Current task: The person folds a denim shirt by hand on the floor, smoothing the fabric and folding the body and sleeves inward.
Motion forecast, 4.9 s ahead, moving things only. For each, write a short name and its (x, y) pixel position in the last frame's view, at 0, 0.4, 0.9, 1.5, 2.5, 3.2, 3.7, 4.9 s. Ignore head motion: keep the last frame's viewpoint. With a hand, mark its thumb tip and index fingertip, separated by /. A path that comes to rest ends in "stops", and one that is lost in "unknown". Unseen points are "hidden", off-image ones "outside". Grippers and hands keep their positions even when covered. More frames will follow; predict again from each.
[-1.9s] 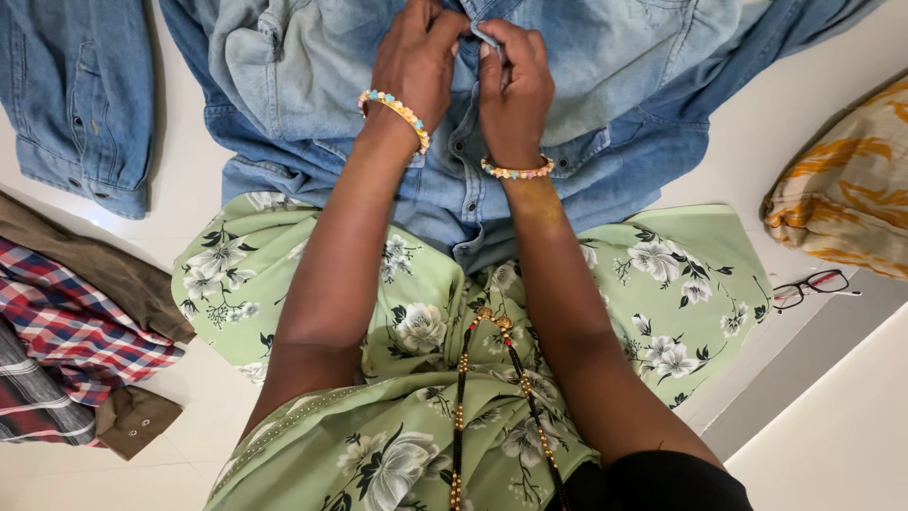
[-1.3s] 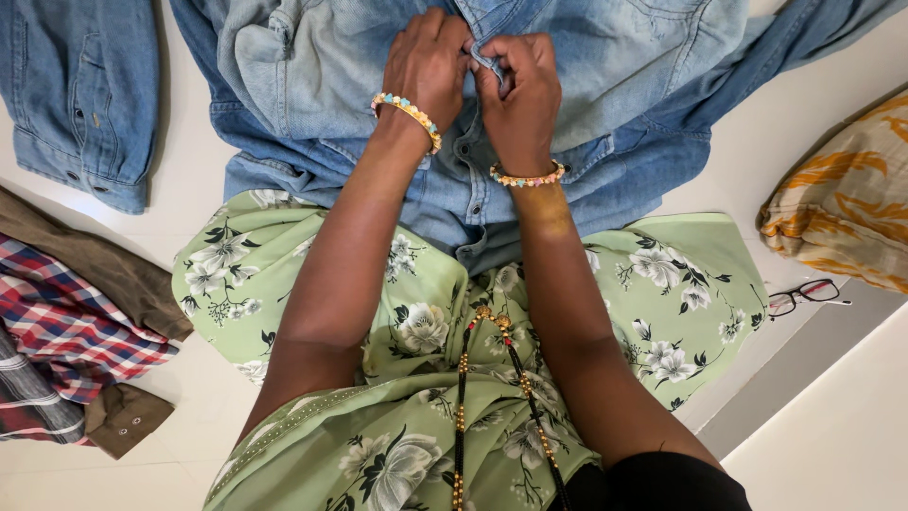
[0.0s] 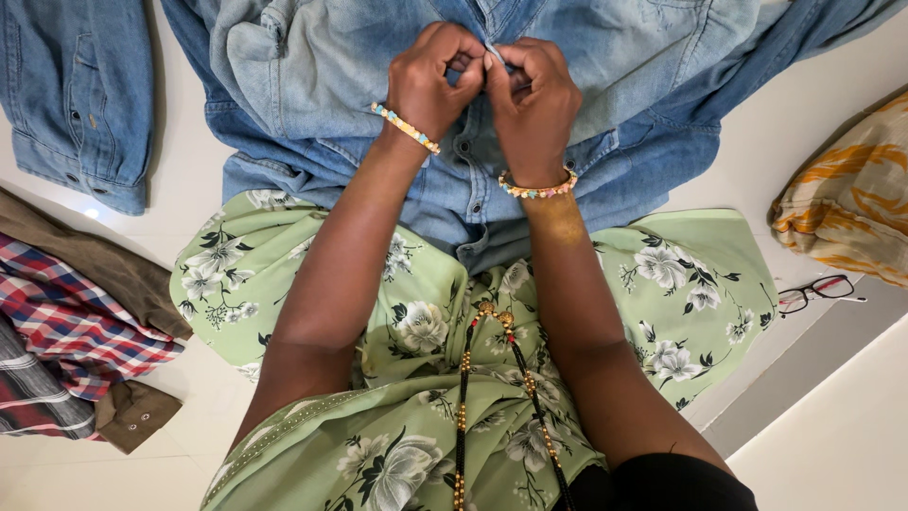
light blue denim shirt: (478, 106) (483, 104) (488, 109) (482, 103) (497, 111) (487, 83) (509, 74) (511, 57)
left hand: (480, 55)/(472, 51) (477, 54)/(474, 45) (482, 69)/(483, 45) (486, 46)/(459, 27) (507, 81)/(503, 52) (366, 46)/outside outside outside
right hand: (490, 56)/(501, 53) (497, 57)/(498, 47) (502, 58)/(506, 49) (503, 48)/(510, 48) (519, 64)/(520, 72) (586, 40)/(645, 8) (718, 76)/(841, 51) (725, 35)/(793, 19)

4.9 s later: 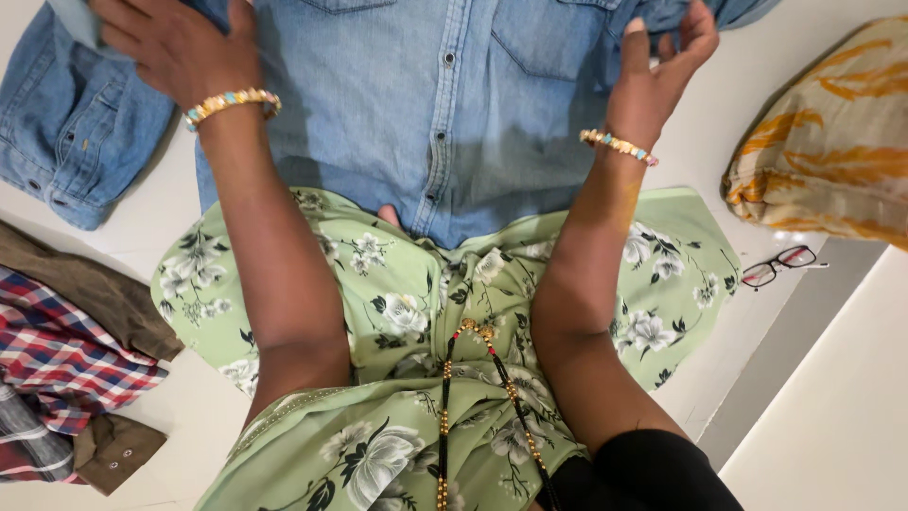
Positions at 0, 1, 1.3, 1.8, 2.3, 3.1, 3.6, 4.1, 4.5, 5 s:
light blue denim shirt: (447, 78) (443, 59) (501, 129) (391, 254) (447, 301) (401, 383) (212, 262) (406, 31) (414, 193) (384, 39)
left hand: (242, 11)/outside (355, 157)/(325, 132) (517, 377)/(526, 373) (481, 375)/(471, 311) (339, 245)/(340, 241) outside/(28, 267) (176, 390)/(203, 326) outside outside outside
right hand: (637, 29)/(694, 5) (533, 147)/(580, 119) (579, 88)/(573, 67) (470, 331)/(448, 313) (604, 261)/(574, 265) (705, 389)/(734, 460) (463, 171)/(455, 158) outside outside outside

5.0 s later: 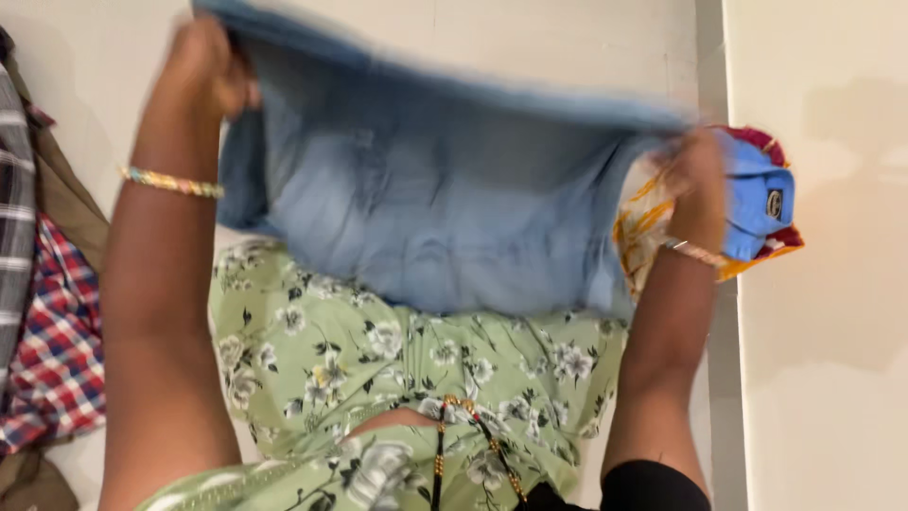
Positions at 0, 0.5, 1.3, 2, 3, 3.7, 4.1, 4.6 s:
light blue denim shirt: (440, 192) (834, 83) (436, 121) (446, 140) (452, 137) (454, 129) (472, 122) (453, 121)
left hand: (165, 61)/(118, 31) (153, 77)/(90, 58) (241, 220)/(242, 240) (128, 300)/(129, 343) (388, 196)/(335, 135) (377, 176)/(324, 132) (376, 178)/(323, 130) (376, 183)/(323, 134)
right hand: (724, 151)/(741, 145) outside (595, 253)/(589, 237) (580, 283)/(586, 261) (626, 221)/(626, 197) (571, 139)/(543, 108) (776, 37)/outside (567, 134)/(611, 105)

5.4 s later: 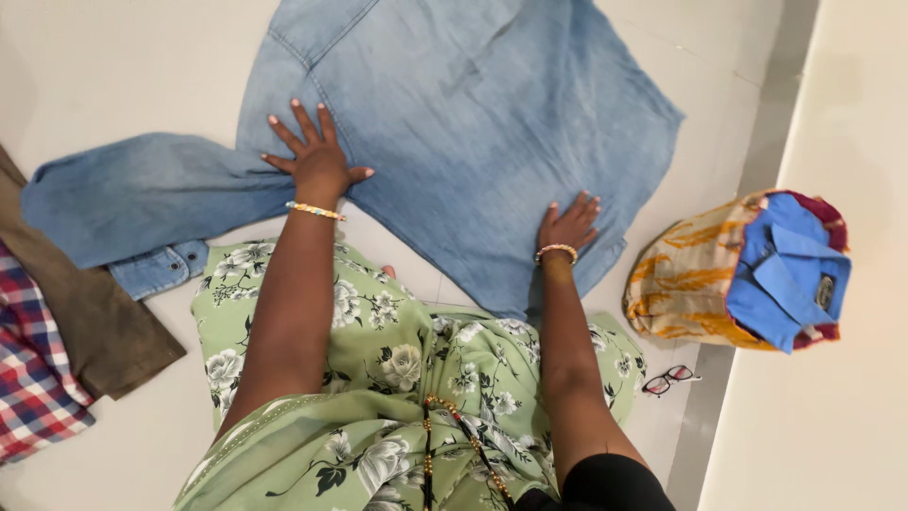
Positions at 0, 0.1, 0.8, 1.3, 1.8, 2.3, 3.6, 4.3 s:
light blue denim shirt: (461, 128) (460, 118) (470, 149) (454, 142) (468, 130) (490, 120) (475, 116) (472, 118)
left hand: (371, 173)/(319, 105) (369, 170)/(321, 107) (203, 272)/(144, 242) (181, 294)/(164, 280) (203, 224)/(177, 207) (420, 139)/(410, 90) (411, 124)/(368, 54) (397, 112)/(348, 44)
right hand: (552, 204)/(586, 191) (537, 209)/(576, 191) (504, 285)/(544, 245) (501, 291)/(542, 246) (532, 281)/(562, 256) (563, 253)/(578, 249) (584, 263)/(596, 265) (587, 269)/(601, 270)

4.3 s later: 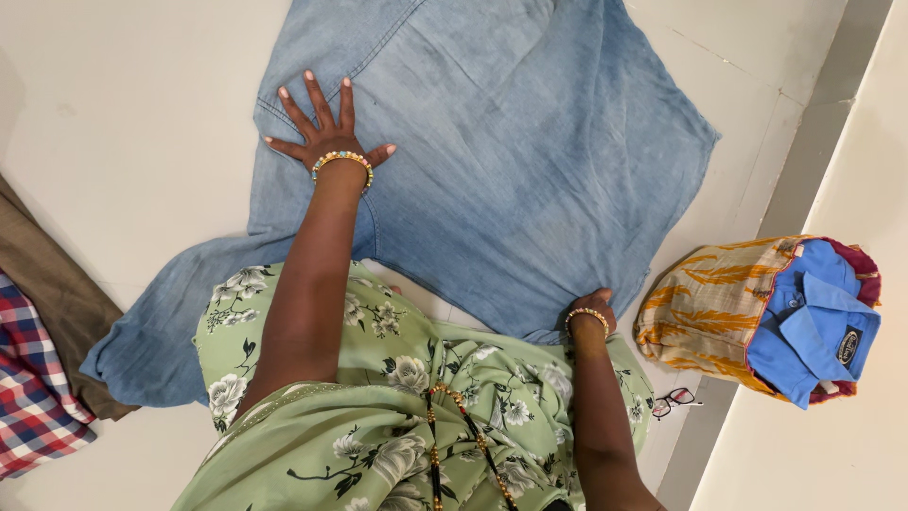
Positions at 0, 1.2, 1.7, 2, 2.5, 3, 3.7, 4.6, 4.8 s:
light blue denim shirt: (475, 149) (472, 146) (475, 163) (479, 168) (463, 164) (450, 151) (436, 142) (449, 189) (442, 189)
left hand: (396, 150)/(344, 78) (394, 158)/(342, 84) (371, 195)/(327, 138) (395, 259)/(365, 200) (397, 238)/(365, 175) (410, 223)/(373, 158) stops
right hand: (590, 299)/(604, 300) (577, 311)/(603, 306) (556, 312)/(590, 304) (560, 307)/(588, 300) (564, 315)/(592, 303) (530, 117)/(543, 109) outside (474, 241)/(471, 230) (517, 118)/(538, 96)

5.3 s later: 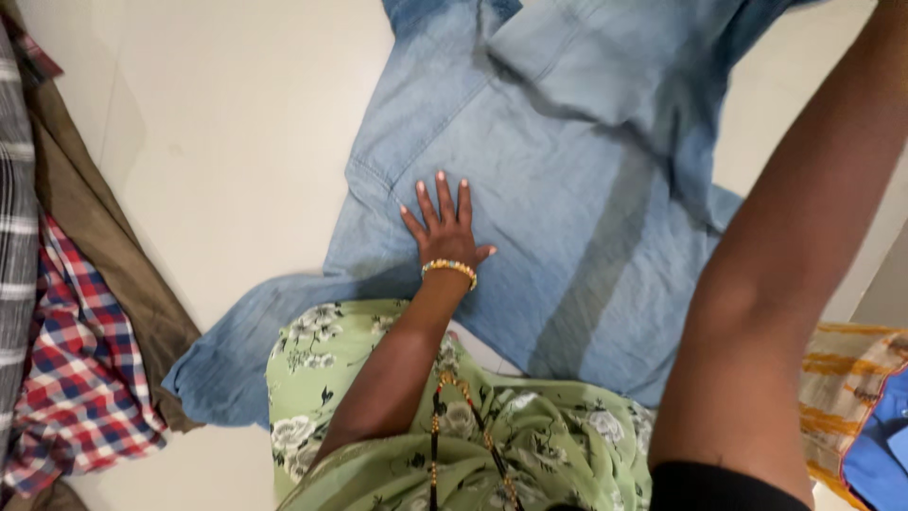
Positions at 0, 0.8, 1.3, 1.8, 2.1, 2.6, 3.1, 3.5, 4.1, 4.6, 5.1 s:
light blue denim shirt: (539, 177) (548, 178) (544, 184) (545, 206) (547, 217) (561, 230) (567, 241) (541, 219) (554, 263) (555, 250) (542, 248)
left hand: (493, 250)/(461, 181) (493, 250)/(465, 182) (490, 254)/(461, 186) (486, 267)/(458, 198) (482, 277)/(453, 206) (500, 284)/(517, 250) (502, 303)/(511, 257) (419, 278)/(395, 232) (248, 386)/(196, 368) (237, 373)/(189, 352) (303, 303)/(285, 278)
right hand: (667, 102)/(701, 86) (594, 114)/(642, 78) (572, 230)/(602, 195) (576, 240)/(602, 213) (607, 300)/(652, 291) (531, 304)/(575, 282) (626, 328)/(665, 342) (634, 343)/(665, 361) (616, 335)/(654, 353) (574, 325)/(608, 310) (508, 359)/(526, 320)

